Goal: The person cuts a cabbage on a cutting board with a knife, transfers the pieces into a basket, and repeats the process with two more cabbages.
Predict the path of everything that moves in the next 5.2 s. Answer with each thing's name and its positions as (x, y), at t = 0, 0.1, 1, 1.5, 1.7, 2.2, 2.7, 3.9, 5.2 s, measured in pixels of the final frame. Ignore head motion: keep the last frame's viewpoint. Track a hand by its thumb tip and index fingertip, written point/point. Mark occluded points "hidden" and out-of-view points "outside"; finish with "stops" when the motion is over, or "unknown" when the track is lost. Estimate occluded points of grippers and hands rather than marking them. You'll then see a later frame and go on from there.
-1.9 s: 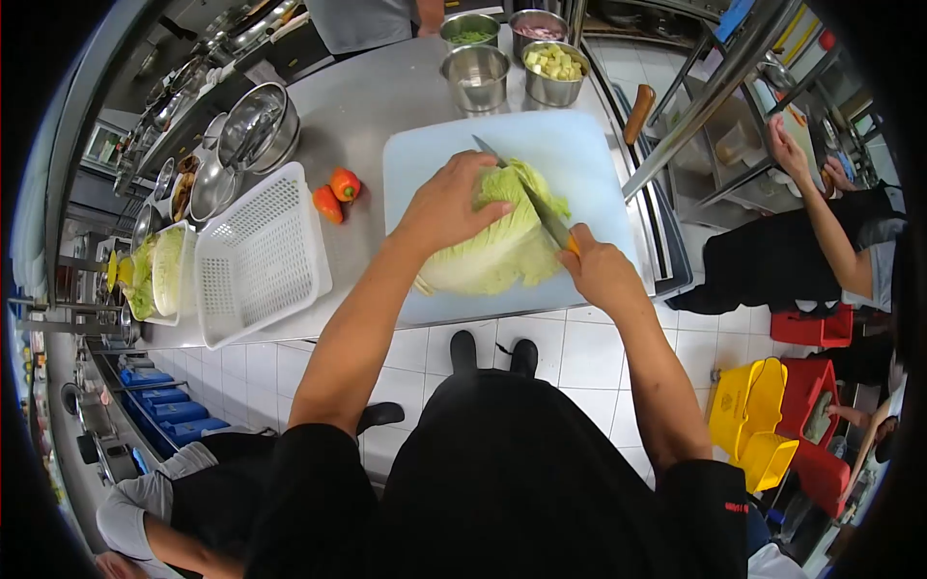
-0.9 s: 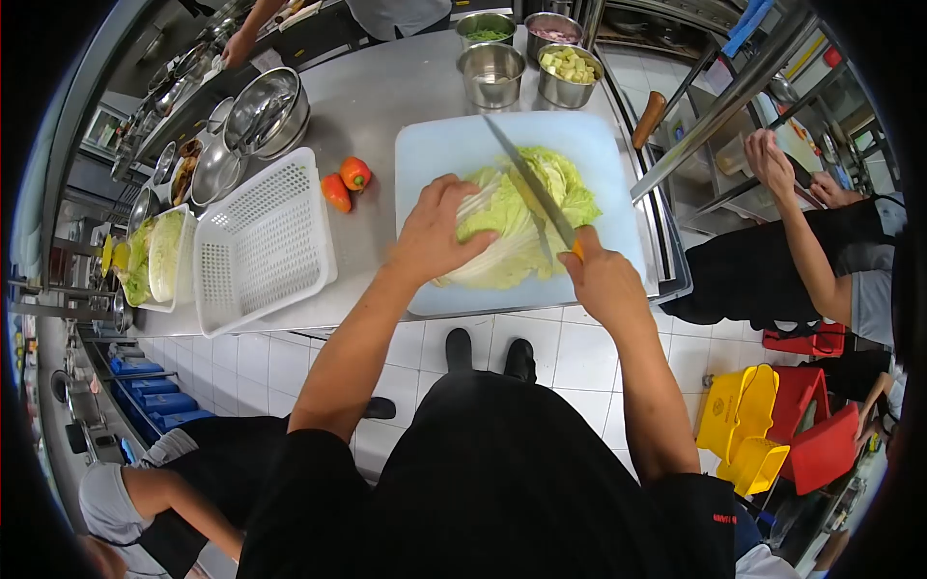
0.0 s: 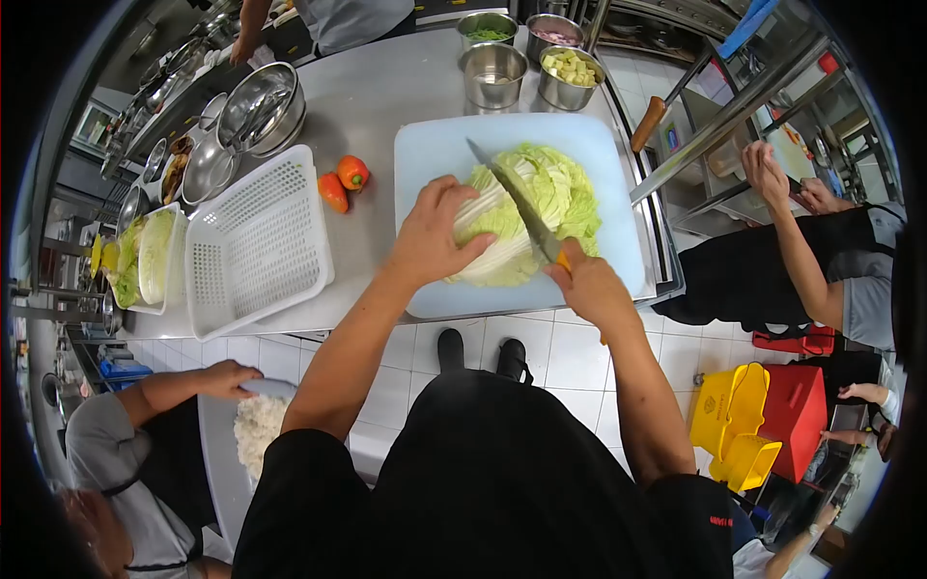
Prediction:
chef's knife with orange handle: (539, 232) (553, 216) (530, 240) (513, 245) (504, 276) (494, 334) (506, 335) hidden (544, 231)
napa cabbage: (519, 217) (519, 218) (498, 219) (467, 250) (467, 250) (467, 250) (467, 250) (467, 250) (563, 203)
left hand: (487, 233)/(475, 189) (493, 228)/(482, 191) (491, 211)/(472, 172) (536, 496)/(522, 473) (493, 535)/(479, 524) outside outside/(473, 577) unknown
right hand: (553, 266)/(570, 255) (563, 259)/(583, 248) (524, 268)/(544, 253) (523, 275)/(534, 247) (513, 313)/(524, 273) (482, 352)/(508, 338) (483, 344)/(512, 337) unknown

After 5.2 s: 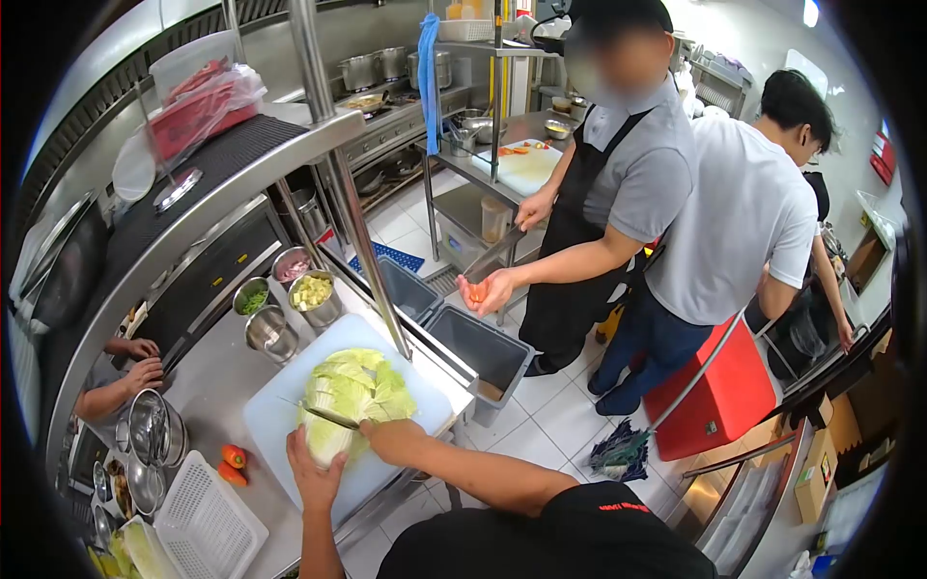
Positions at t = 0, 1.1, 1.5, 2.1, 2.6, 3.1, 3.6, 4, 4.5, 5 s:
chef's knife with orange handle: (352, 424) (332, 431) (353, 445) (324, 428) (346, 463) (343, 446) (337, 459) (323, 442) (415, 378) (370, 371)
napa cabbage: (350, 398) (336, 410) (335, 409) (325, 417) (333, 413) (328, 419) (351, 398) (351, 398) (351, 398) (336, 412)
white cabbage stem end: hidden hidden hidden hidden hidden (306, 468) (305, 477) (461, 321) hidden hidden
left hand: (344, 457)/(301, 427) (326, 450)/(302, 429) (325, 449)/(305, 428) (316, 461)/(292, 445) (317, 458)/(301, 446) (315, 482)/(292, 462) (319, 478)/(295, 471) (454, 350)/(447, 305) (319, 489)/(292, 496) (318, 424)/(282, 433)
right hand: (378, 443)/(372, 430) (353, 453)/(361, 439) (379, 469)/(383, 452) (347, 457)/(351, 440) (373, 491)/(376, 474) (364, 467)/(368, 449) (375, 479)/(363, 454) (379, 472)/(374, 465) (421, 396)/(416, 377) (387, 396)/(385, 376)

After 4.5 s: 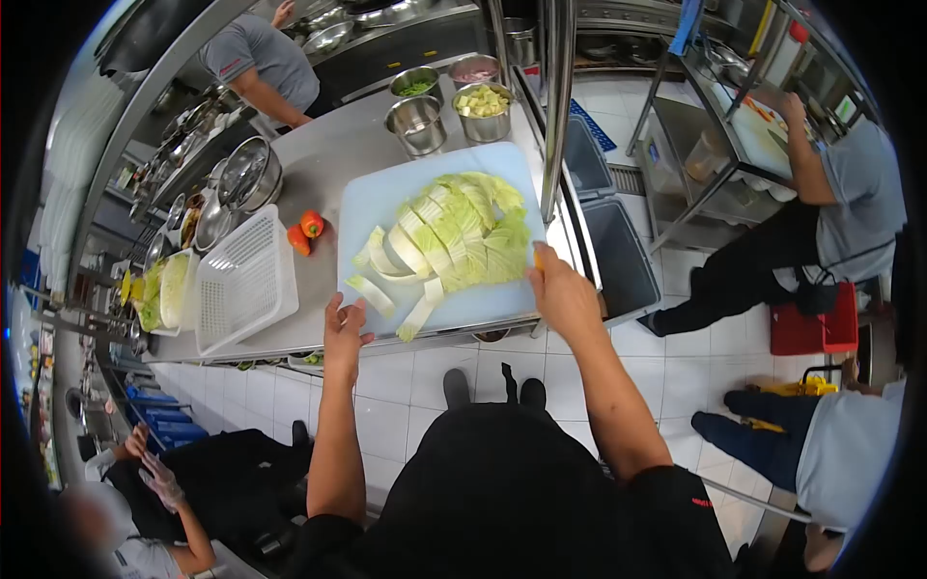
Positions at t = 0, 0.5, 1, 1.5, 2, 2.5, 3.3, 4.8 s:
chef's knife with orange handle: (537, 249) (495, 212) (512, 198) stops
napa cabbage: (456, 236) (434, 232) (431, 229) (428, 223) (371, 177) (232, 274) (251, 287) (284, 283)
left hand: (362, 299)/(337, 290) (405, 233)/(369, 224) (401, 241)/(375, 243) (406, 202)/(398, 201) (315, 175)/(331, 157) (202, 262)/(203, 245) (211, 276)/(216, 262) (244, 311)/(239, 283)
right hand: (530, 272)/(540, 249) (496, 248)/(508, 227) (434, 205)/(463, 174) (413, 182)/(456, 174) (359, 141)/(400, 127) (225, 238)/(253, 225) (223, 260)/(233, 242) (262, 289)/(267, 283)

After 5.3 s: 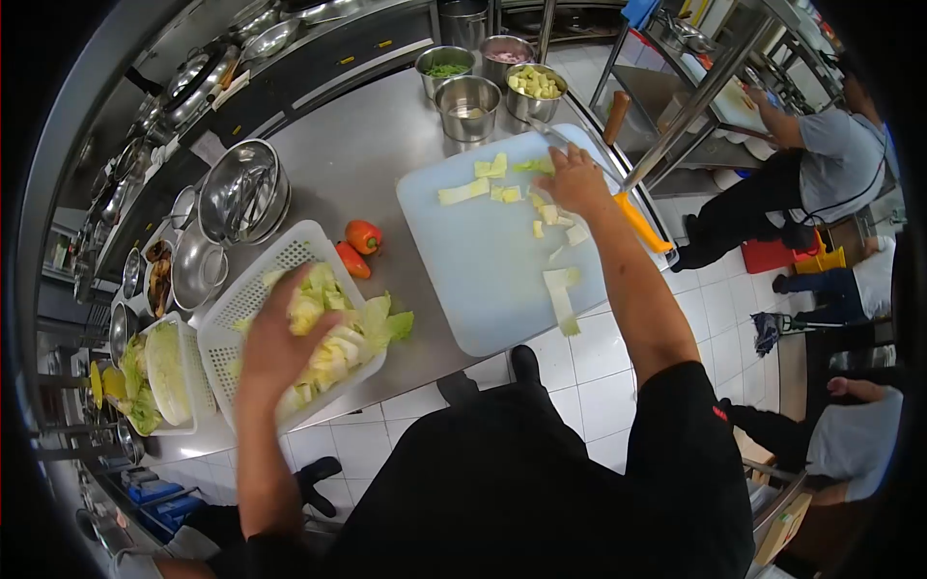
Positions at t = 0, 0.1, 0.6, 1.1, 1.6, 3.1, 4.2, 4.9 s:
chef's knife with orange handle: (610, 184) (610, 184) (581, 217) (649, 251) (575, 262) (604, 203) stops
napa cabbage: (326, 336) (303, 337) (303, 337) (303, 337) (303, 337) (308, 332) (291, 338) (291, 338)
handful of cabbage scraps: (529, 195) (527, 194) (529, 214) (549, 226) (525, 215) hidden hidden hidden
left hand: (344, 326)/(313, 275) (491, 334)/(455, 259) (521, 224)/(465, 168) (571, 240)/(558, 203) (589, 239)/(560, 200) (335, 317)/(340, 281) unknown
right hand: (530, 181)/(546, 153) (538, 186)/(552, 160) (632, 259)/(620, 226) (684, 278)/(678, 263) (600, 304)/(602, 278) (472, 219)/(461, 202) (760, 459)/(827, 402) (794, 368)/(821, 332)

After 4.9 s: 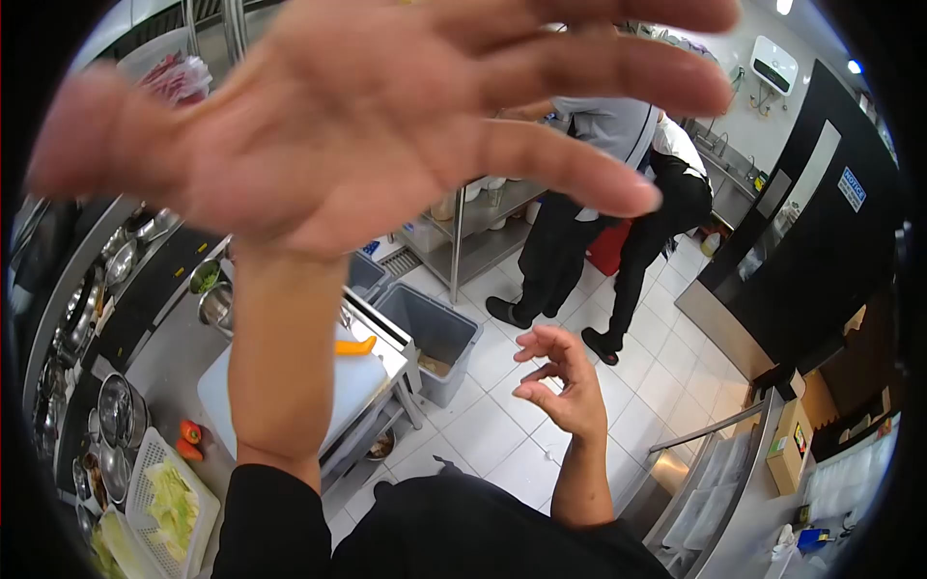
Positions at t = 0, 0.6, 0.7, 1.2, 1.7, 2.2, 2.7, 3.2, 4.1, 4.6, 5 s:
chef's knife with orange handle: (336, 347) (336, 347) (336, 347) (308, 350) (281, 340) (290, 342) (299, 344) (290, 351) stops
left hand: (217, 30)/outside (313, 404)/(276, 381) (312, 420)/(273, 401) (285, 425)/(247, 407) (251, 369)/(301, 291) (143, 397)/(394, 84) (286, 411)/(258, 393) (301, 414)/(266, 395) (187, 499)/(168, 486) (159, 486)/(145, 482) (171, 487)/(152, 483)
right hand: (509, 394)/(534, 327) (362, 363)/(355, 327) (363, 368)/(354, 339) (343, 384)/(329, 361) (332, 394)/(324, 373) (357, 398)/(337, 381) (336, 378)/(326, 363) (332, 365)/(317, 351) stops

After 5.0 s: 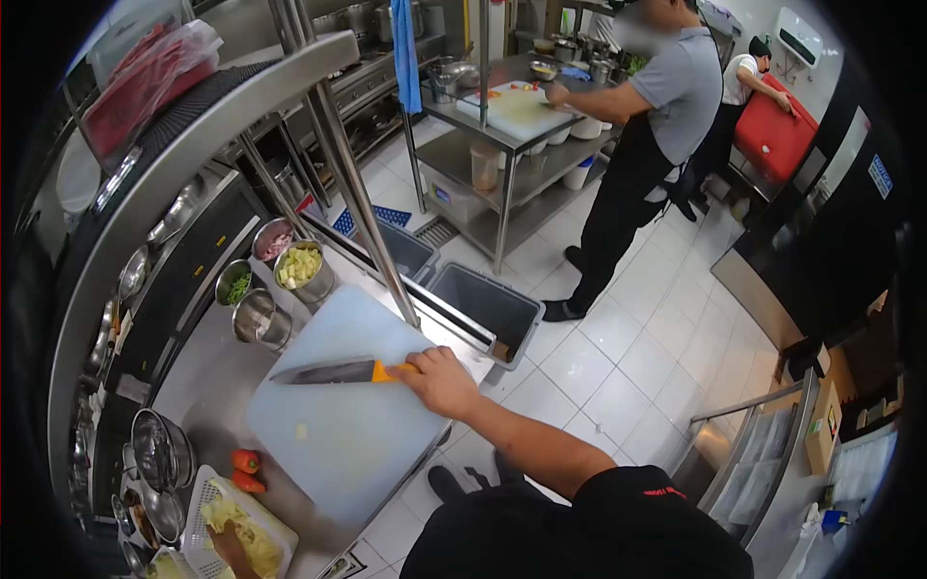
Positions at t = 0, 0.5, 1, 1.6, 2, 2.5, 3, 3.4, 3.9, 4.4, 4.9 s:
napa cabbage: (242, 538) (253, 543) (243, 538) (241, 541) (242, 540) (244, 534) (249, 535) (249, 534) (248, 530) (247, 525) outside
left hand: (229, 521)/(206, 519) (239, 510)/(220, 498) (279, 530)/(249, 522) (275, 534)/(252, 522) (275, 538)/(248, 525) (284, 550)/(237, 548) (270, 548)/(236, 535) (274, 554)/(245, 540) (271, 545)/(244, 533) (269, 536)/(242, 524) outside/(199, 494)

